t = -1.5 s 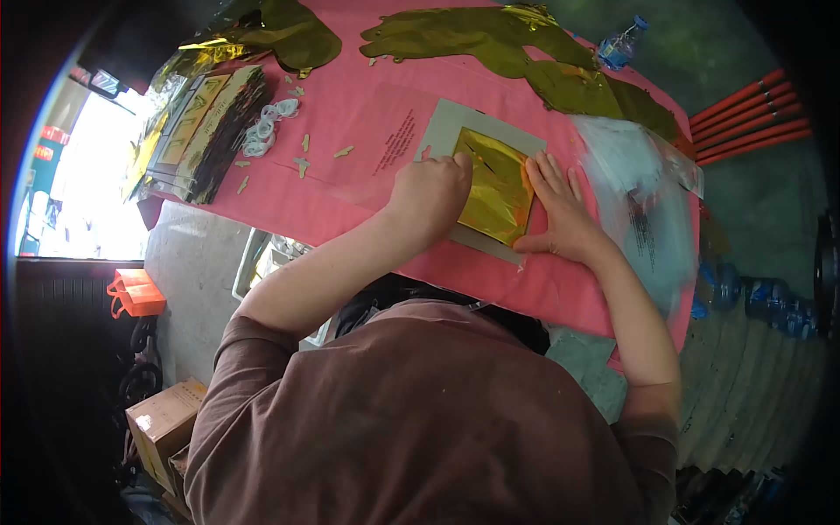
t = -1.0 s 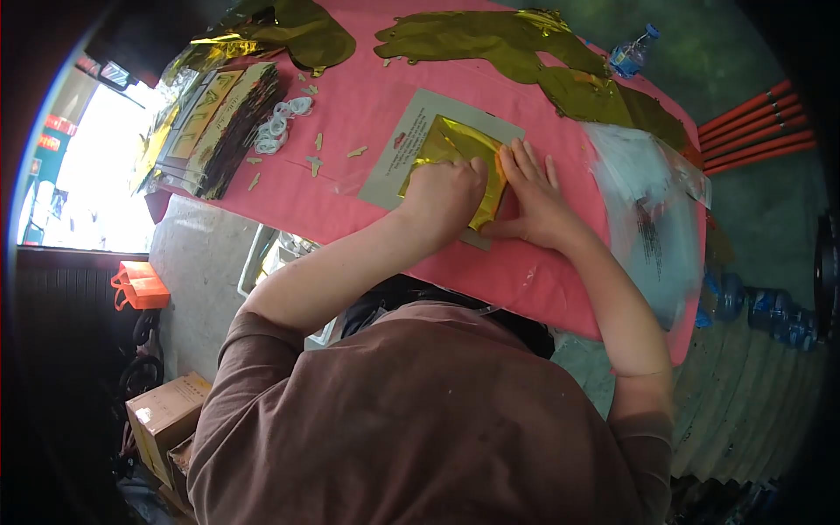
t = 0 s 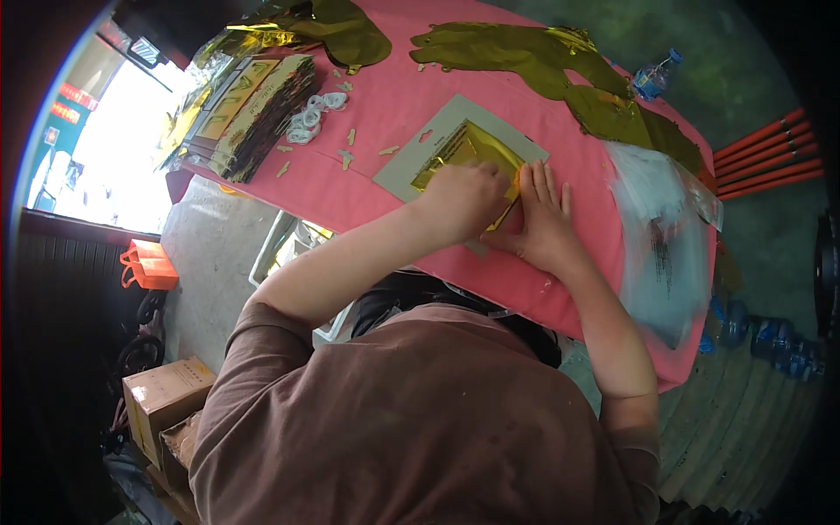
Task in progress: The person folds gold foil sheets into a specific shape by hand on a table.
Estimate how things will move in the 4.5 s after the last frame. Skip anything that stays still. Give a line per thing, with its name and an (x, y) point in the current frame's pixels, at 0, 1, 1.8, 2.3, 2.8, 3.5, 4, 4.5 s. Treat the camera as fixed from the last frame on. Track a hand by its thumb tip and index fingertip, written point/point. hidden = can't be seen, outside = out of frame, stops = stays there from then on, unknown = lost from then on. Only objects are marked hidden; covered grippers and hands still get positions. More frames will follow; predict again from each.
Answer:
grey backing card with folded gold foil: (462, 160) (464, 176) (472, 167) (461, 160) (488, 165) (468, 168) (470, 163) (473, 162)
clear plastic bag with warning text: (455, 154) (465, 172) (470, 162) (459, 153) (487, 158) (467, 161) (470, 156) (473, 157)
left hand: (486, 215)/(482, 192) (495, 199)/(513, 152) (497, 268)/(507, 240) (494, 267)/(507, 241) (493, 262)/(503, 250) (485, 292)/(502, 268) (498, 213)/(500, 199) (504, 198)/(497, 193)

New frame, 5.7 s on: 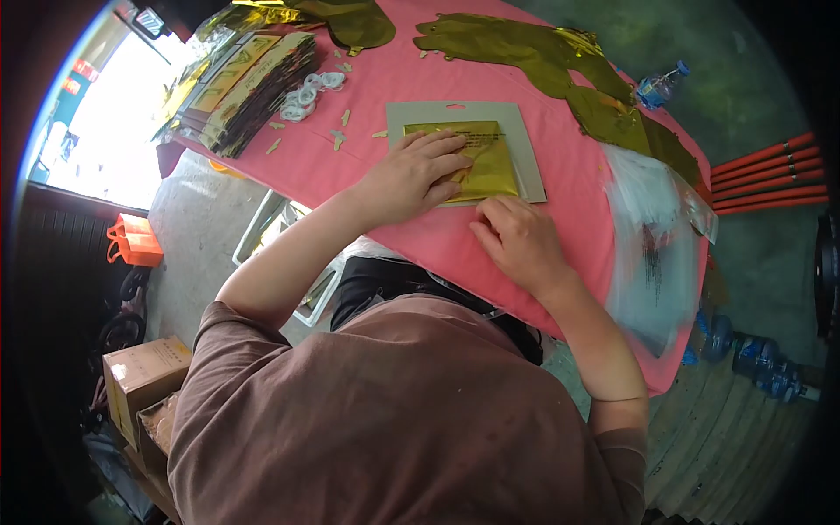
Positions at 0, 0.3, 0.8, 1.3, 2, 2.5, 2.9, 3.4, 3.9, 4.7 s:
grey backing card with folded gold foil: (469, 155) (466, 156) (468, 155) (470, 157) (451, 178) (446, 178) (440, 172) (435, 169) (428, 179) (469, 130)
clear plastic bag with warning text: (472, 150) (470, 150) (472, 149) (475, 150) (451, 171) (446, 172) (440, 167) (435, 162) (428, 172) (469, 127)
left hand: (453, 185)/(467, 163) (453, 186)/(466, 163) (453, 189)/(466, 163) (455, 197)/(470, 170) (405, 256)/(414, 232) (404, 232)/(404, 226) (402, 227)/(401, 222) (387, 214)/(372, 200) (373, 231)/(361, 211) (384, 130)/(395, 129)
right hand: (480, 225)/(486, 215) (469, 228)/(472, 221) (529, 255)/(536, 254) (598, 294)/(609, 302) (554, 262)/(546, 234) (531, 239)/(533, 230) (524, 210)/(530, 215) (517, 198)/(527, 208) (516, 201)/(528, 200) (538, 175)/(537, 163)

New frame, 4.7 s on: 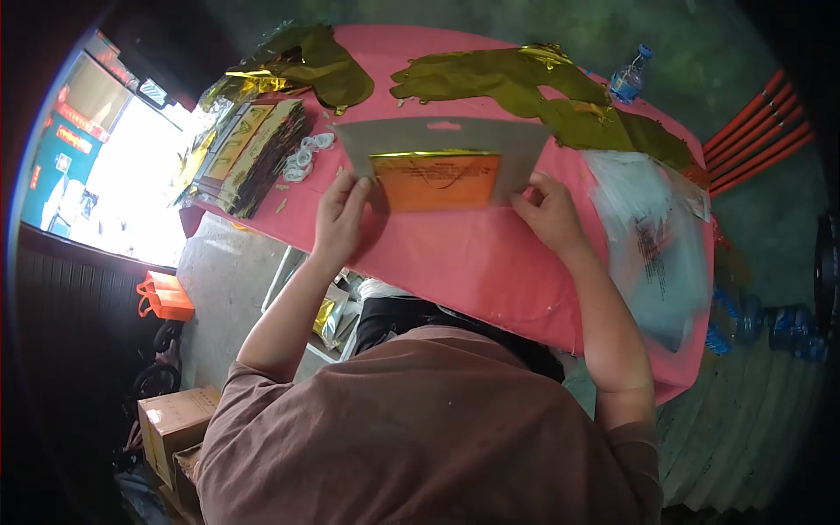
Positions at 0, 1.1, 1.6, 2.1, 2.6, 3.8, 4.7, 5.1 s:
grey backing card with folded gold foil: (440, 168) (448, 169) (440, 175) (486, 110) (331, 189) hidden hidden hidden
clear plastic bag with warning text: (440, 165) (447, 165) (440, 170) (486, 110) (331, 189) hidden hidden hidden
left hand: (367, 182)/(377, 179) (370, 162)/(384, 169) (373, 149)/(387, 147) (396, 179)/(407, 166) (279, 234)/(294, 210) (344, 301)/(348, 306) (433, 98)/(428, 97) (433, 95)/(427, 99)
right hand: (514, 196)/(511, 184) (508, 211)/(500, 199) (504, 219)/(500, 217) (527, 181)/(526, 185) (488, 217)/(480, 214) (486, 212)/(480, 201) (482, 218)/(480, 210) (481, 218)/(480, 209)

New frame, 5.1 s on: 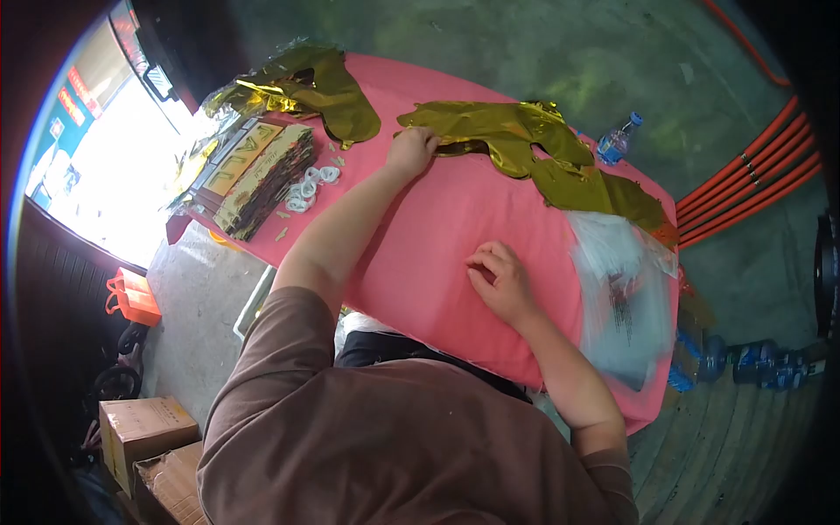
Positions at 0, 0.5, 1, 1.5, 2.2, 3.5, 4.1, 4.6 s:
gold foil letter A balloon: (324, 88) (321, 85) (313, 79) (449, 182) (469, 212) (499, 214) (679, 221) (522, 210)
gold foil letter A balloon: hidden hidden hidden hidden hidden (391, 261) (377, 125) (350, 98)
left hand: (438, 144)/(431, 147) (364, 135)/(361, 128) (360, 106)/(363, 102) (491, 314)/(513, 306) (398, 230)/(391, 217) (409, 201)/(403, 183) (347, 70)/(341, 66) (393, 163)/(386, 148)
right hand: (474, 270)/(474, 262) (461, 255)/(459, 246) (461, 255)/(459, 246) (513, 216)/(499, 209) (517, 251)/(524, 222) (537, 206)/(531, 189) (746, 262)/(742, 253) (548, 199)/(546, 173)

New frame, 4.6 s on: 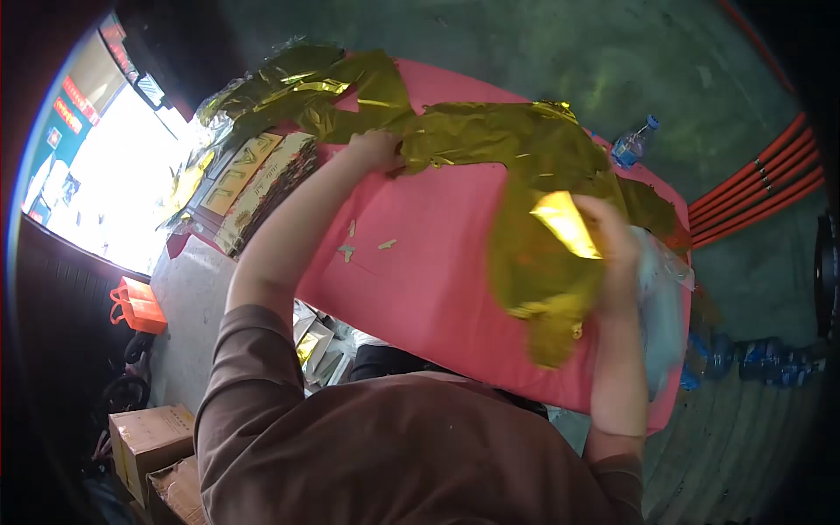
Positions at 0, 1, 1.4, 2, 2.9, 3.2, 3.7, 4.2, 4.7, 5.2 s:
gold foil letter A balloon: (545, 230) (463, 241) (460, 246) (465, 243) (478, 250) (478, 250) (478, 250) (478, 250) (480, 256) (408, 282)
long gold foil letter balloon: (538, 131) (538, 131) (528, 136) (531, 136) (543, 129) (551, 127) (611, 125) (686, 131) (607, 145) (503, 258)
left hand: (402, 171)/(394, 154) (454, 187)/(452, 168) (436, 163)/(440, 152) (459, 126)/(450, 125) (490, 168)/(494, 150) (472, 167)/(467, 149) (469, 162)/(458, 150) (467, 151)/(466, 129) (454, 237)/(468, 209) (450, 236)/(464, 207)
right hand: (576, 225)/(576, 198) (552, 338)/(564, 332) (514, 309)/(524, 276) (493, 314)/(501, 275) (577, 127)/(580, 120) (635, 126)/(634, 131) (749, 136)/(745, 133) (750, 121)/(750, 113) (667, 173)/(663, 132) (510, 325)/(493, 299)

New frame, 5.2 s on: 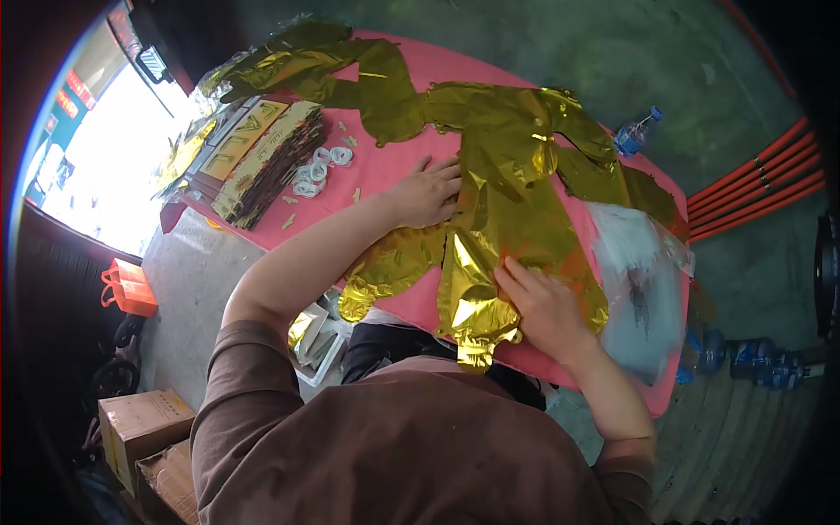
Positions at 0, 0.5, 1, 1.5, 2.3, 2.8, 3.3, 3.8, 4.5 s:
gold foil letter A balloon: (413, 252) (399, 244) (399, 244) (399, 244) (399, 244) (399, 244) (399, 244) (399, 244) (433, 229)
long gold foil letter balloon: (512, 230) (504, 232) (488, 230) (488, 230) (488, 230) (488, 230) (488, 230) (488, 230) (508, 230)
left hand: (457, 209)/(471, 181) (455, 209)/(466, 179) (446, 201)/(456, 171) (444, 198)/(454, 169) (445, 203)/(454, 167) (445, 201)/(455, 167) (445, 202)/(454, 168) (444, 199)/(456, 164) (480, 180)/(483, 164)
right hand: (517, 299)/(501, 271) (485, 219)/(486, 186) (470, 219)/(486, 183) unknown

